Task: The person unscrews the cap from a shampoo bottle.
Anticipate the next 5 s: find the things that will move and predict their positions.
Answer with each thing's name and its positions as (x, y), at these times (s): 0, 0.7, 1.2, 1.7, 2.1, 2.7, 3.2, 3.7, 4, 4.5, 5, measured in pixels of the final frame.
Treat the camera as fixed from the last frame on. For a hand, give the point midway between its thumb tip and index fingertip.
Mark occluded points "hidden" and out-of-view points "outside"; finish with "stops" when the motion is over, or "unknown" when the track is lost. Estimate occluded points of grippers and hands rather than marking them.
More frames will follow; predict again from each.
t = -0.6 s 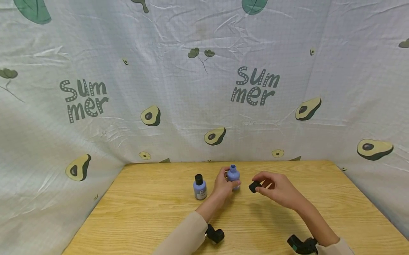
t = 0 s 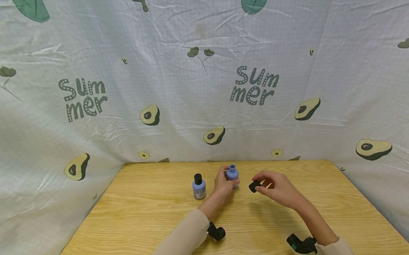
blue shampoo bottle: (199, 189) (199, 189) (199, 189) (199, 189) (199, 189) (200, 189) (199, 188) (199, 189) (199, 189) (197, 189) (204, 196)
black bottle cap: (197, 178) (197, 178) (197, 178) (197, 178) (197, 178) (197, 178) (197, 178) (197, 178) (197, 178) (196, 177) (206, 184)
left hand: (233, 173) (232, 175) (227, 179) (199, 182) (195, 180) (199, 183) (198, 185) (199, 186) (199, 186) (197, 184) (206, 191)
right hand: (251, 185) (250, 185) (249, 185) (249, 184) (247, 178) (247, 178) (245, 180) (246, 182) (245, 182) (249, 181) (242, 195)

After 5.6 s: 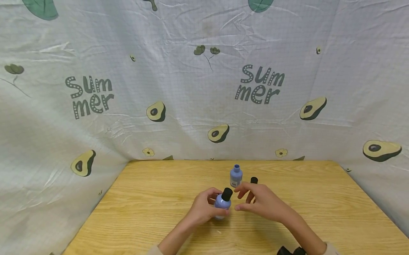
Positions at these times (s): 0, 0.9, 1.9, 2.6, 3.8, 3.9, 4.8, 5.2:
black bottle cap: (227, 194) (233, 202) (235, 203) stops
left hand: (224, 203) (229, 211) (230, 211) stops

